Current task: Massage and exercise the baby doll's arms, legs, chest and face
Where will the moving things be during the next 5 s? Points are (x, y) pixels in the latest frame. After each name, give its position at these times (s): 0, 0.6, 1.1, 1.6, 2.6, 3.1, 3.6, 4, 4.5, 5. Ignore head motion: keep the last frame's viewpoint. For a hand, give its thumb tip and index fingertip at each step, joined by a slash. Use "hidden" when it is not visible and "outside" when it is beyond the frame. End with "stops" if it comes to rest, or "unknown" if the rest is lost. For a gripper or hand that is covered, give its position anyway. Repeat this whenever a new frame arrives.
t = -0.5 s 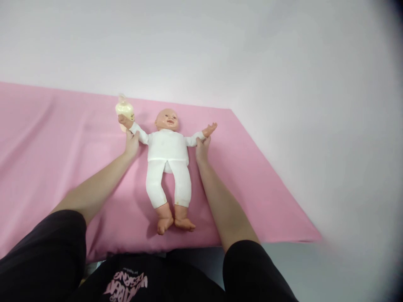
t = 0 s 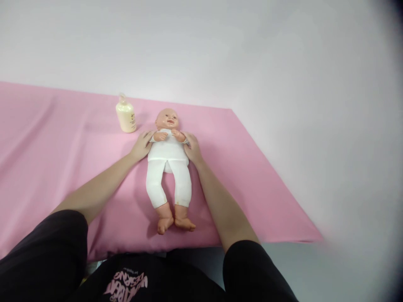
left hand: (153, 141)/(156, 131) (151, 136)/(149, 126) (135, 131)/(130, 124) (134, 132)/(129, 126) (152, 140)/(155, 129) (150, 127)/(149, 120) (147, 124)/(145, 120) (161, 137)/(160, 128) (157, 135)/(159, 123) (150, 129)/(149, 119)
right hand: (184, 144)/(180, 132) (185, 140)/(188, 129) (198, 136)/(210, 124) unknown

